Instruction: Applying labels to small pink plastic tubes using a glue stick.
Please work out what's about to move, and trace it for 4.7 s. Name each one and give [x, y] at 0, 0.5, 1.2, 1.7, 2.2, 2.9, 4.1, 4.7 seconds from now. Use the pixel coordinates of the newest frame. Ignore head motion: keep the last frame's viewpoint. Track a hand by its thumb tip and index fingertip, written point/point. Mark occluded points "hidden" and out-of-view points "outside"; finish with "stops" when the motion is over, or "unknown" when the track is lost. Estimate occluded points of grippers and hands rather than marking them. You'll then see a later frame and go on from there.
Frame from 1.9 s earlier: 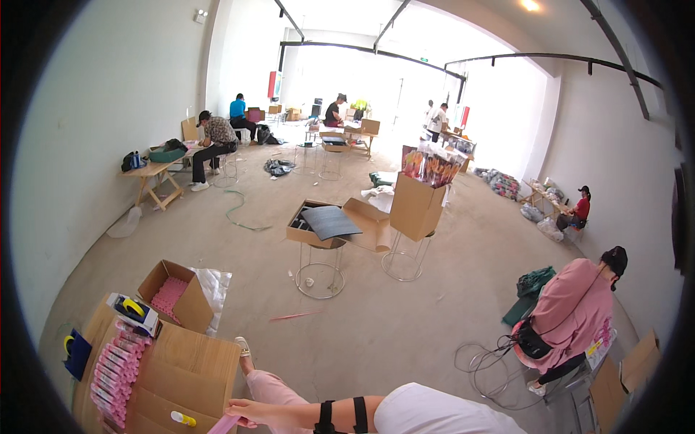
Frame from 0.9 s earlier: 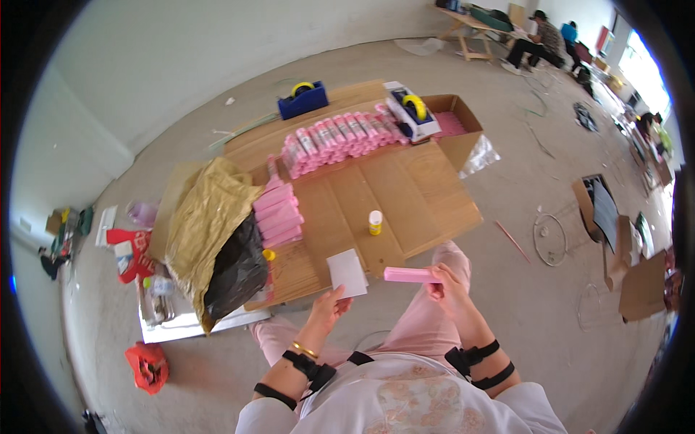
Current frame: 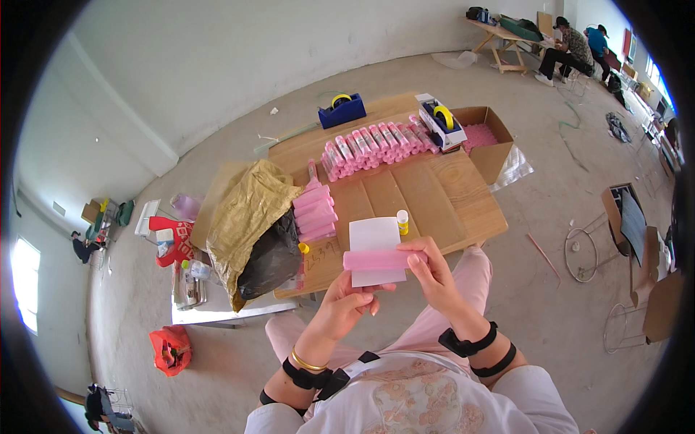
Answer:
pink plastic roll: [381, 260] [340, 286] [328, 283] [329, 293] [331, 302] [333, 306] [337, 326] [340, 324]
white-backed paper label: [376, 246] [342, 262] [322, 268] [323, 279] [330, 297] [335, 306] [341, 326] [344, 324]
left hand: [369, 288]/[377, 262] [348, 294]/[348, 280] [331, 281]/[328, 273] [333, 293]/[331, 279] [309, 304]/[308, 291] [313, 304]/[315, 297] [322, 336]/[326, 326] [332, 337]/[331, 326]
right hand: [412, 255]/[402, 249] [385, 293]/[366, 281] [379, 287]/[374, 256] [356, 298]/[352, 280] [358, 300]/[353, 284] [358, 299]/[351, 293] [364, 327]/[355, 318] [375, 318]/[362, 310]

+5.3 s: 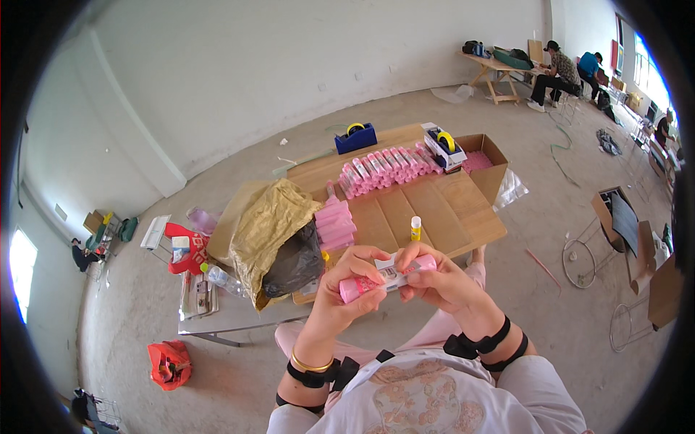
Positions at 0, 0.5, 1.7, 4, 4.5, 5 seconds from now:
pink plastic roll: [388, 278] [385, 278] [387, 236] [385, 260] [371, 255] [371, 258]
white-backed paper label: [390, 277] [387, 278] [387, 236] [385, 260] [371, 255] [371, 258]
yellow glue stick: [416, 229] [416, 229] [416, 229] [441, 246] [421, 280] [419, 272]
left hand: [382, 288]/[380, 280] [380, 282]/[374, 274] [373, 233]/[389, 229] [373, 244]/[392, 232] [356, 247]/[369, 230] [354, 245]/[372, 228]
right hand: [413, 277]/[404, 265] [404, 279]/[397, 265] [403, 254]/[409, 235] [414, 262]/[421, 236] [398, 296]/[401, 272] [393, 279]/[396, 254]

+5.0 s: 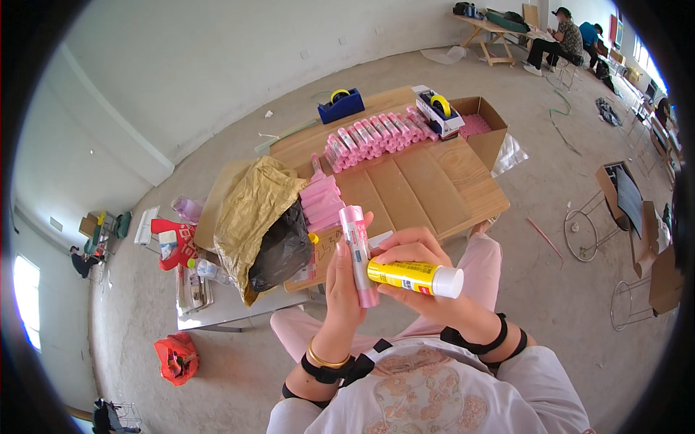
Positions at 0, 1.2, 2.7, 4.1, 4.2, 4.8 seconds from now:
pink plastic roll: [358, 256] [357, 237] [623, 276] [455, 257] [451, 255] [599, 145]
white-backed paper label: [358, 256] [357, 237] [623, 276] [455, 257] [451, 255] [599, 145]
yellow glue stick: [415, 278] [413, 197] [406, 193] stops
left hand: [335, 244]/[358, 219] [342, 228]/[367, 223] [320, 258]/[334, 248] [436, 296]/[433, 275] [437, 296]/[432, 271] [373, 269]/[372, 264]
right hand: [384, 286]/[386, 259] [409, 208]/[417, 197] [519, 249]/[531, 228] [453, 271]/[446, 241] [446, 270]/[437, 244] [512, 168]/[505, 159]

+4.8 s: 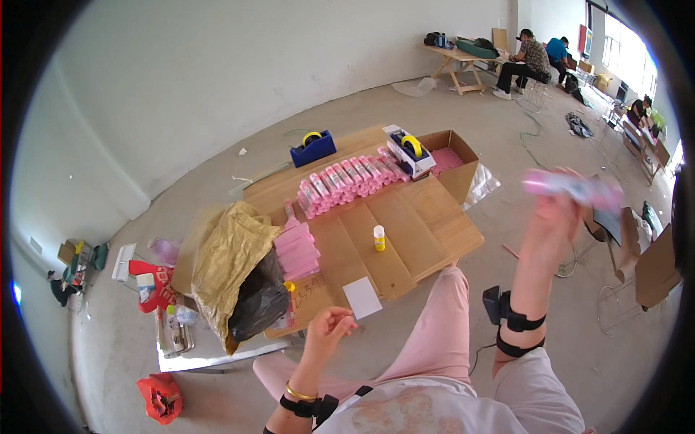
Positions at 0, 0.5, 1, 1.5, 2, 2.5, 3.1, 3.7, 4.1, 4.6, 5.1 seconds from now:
pink plastic roll: [572, 190] [408, 236] [392, 167] stops
white-backed paper label: [572, 190] [408, 236] [392, 167] stops
white-backed paper label: [362, 297] [362, 297] [362, 297] [362, 297] [362, 297] [360, 297] [352, 281] [362, 292] [361, 287] [346, 281] [344, 299]
left hand: [350, 319]/[349, 313] [331, 310]/[331, 309] [328, 325]/[330, 326] [334, 329]/[336, 329] [343, 325]/[345, 324] [353, 325]/[351, 323] [341, 295]/[356, 299] [357, 290]/[360, 294] [354, 288]/[356, 287] [348, 290]/[344, 278] [344, 304]/[340, 291]
right hand: [483, 217]/[476, 207] [407, 246]/[408, 246] [395, 169]/[397, 174] [394, 175]/[399, 166] [405, 191]/[406, 187] [378, 308]/[362, 290] [373, 279]/[372, 277] [386, 289]/[380, 280] [387, 292]/[380, 282] [374, 273]/[366, 276] [366, 295]/[370, 297]

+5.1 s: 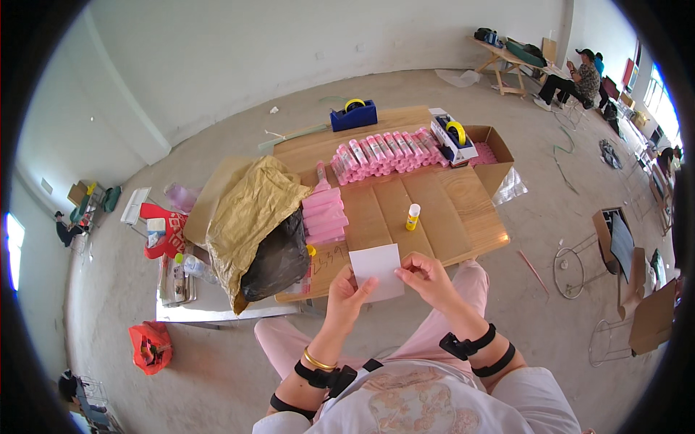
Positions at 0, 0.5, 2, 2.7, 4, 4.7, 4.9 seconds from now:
white-backed paper label: [377, 272] [372, 278] [342, 293] [322, 295] [411, 258] [424, 246] [424, 246]
pink plastic roll: hidden hidden [322, 230] [325, 225] [516, 240] [464, 257] [460, 263]
left hand: [376, 279]/[373, 264] [371, 278]/[374, 271] [339, 290]/[342, 287] [318, 294]/[322, 295] [411, 259]/[404, 253] [436, 256]/[434, 259] [435, 264]/[433, 259]
right hand: [398, 272]/[401, 275] [393, 269]/[392, 262] [378, 234]/[378, 242] [343, 228]/[349, 220] [524, 253]/[520, 247] [468, 273]/[472, 252] [467, 268]/[459, 263]

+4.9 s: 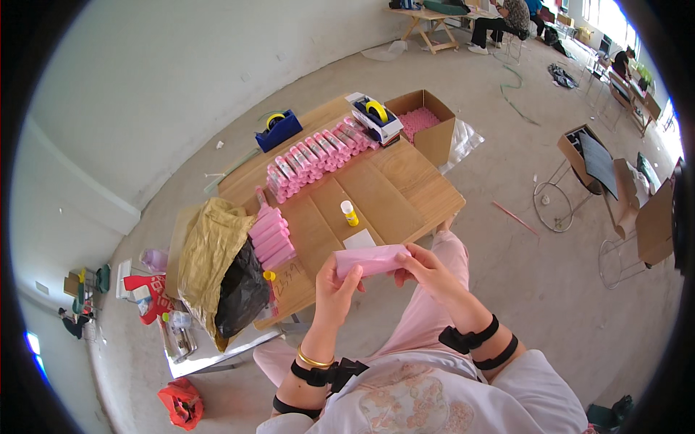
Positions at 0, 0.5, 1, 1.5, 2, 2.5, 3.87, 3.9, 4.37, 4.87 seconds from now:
white-backed paper label: [359, 241] [359, 241] [359, 241] [359, 241] [359, 241] [359, 241] [359, 235] [359, 235] [343, 247] [309, 273]
pink plastic roll: [371, 260] [363, 275] [349, 273] [350, 278] [360, 282] [404, 247] [365, 237] [364, 236] [346, 254] [320, 287]
left hand: [359, 263]/[359, 257] [343, 270]/[348, 268] [330, 272]/[339, 276] [328, 271]/[337, 281] [346, 281]/[349, 284] [355, 276]/[357, 276] [359, 252]/[360, 252] [359, 253]/[359, 252] [343, 274]/[342, 257] [329, 291]/[330, 277]
right hand: [399, 256]/[391, 252] [387, 260]/[385, 261] [379, 255]/[376, 262] [377, 252]/[384, 263] [380, 262]/[377, 275] [428, 245]/[422, 251] [383, 230]/[380, 239] [383, 230]/[381, 238] [374, 249]/[368, 248] [360, 272]/[350, 270]

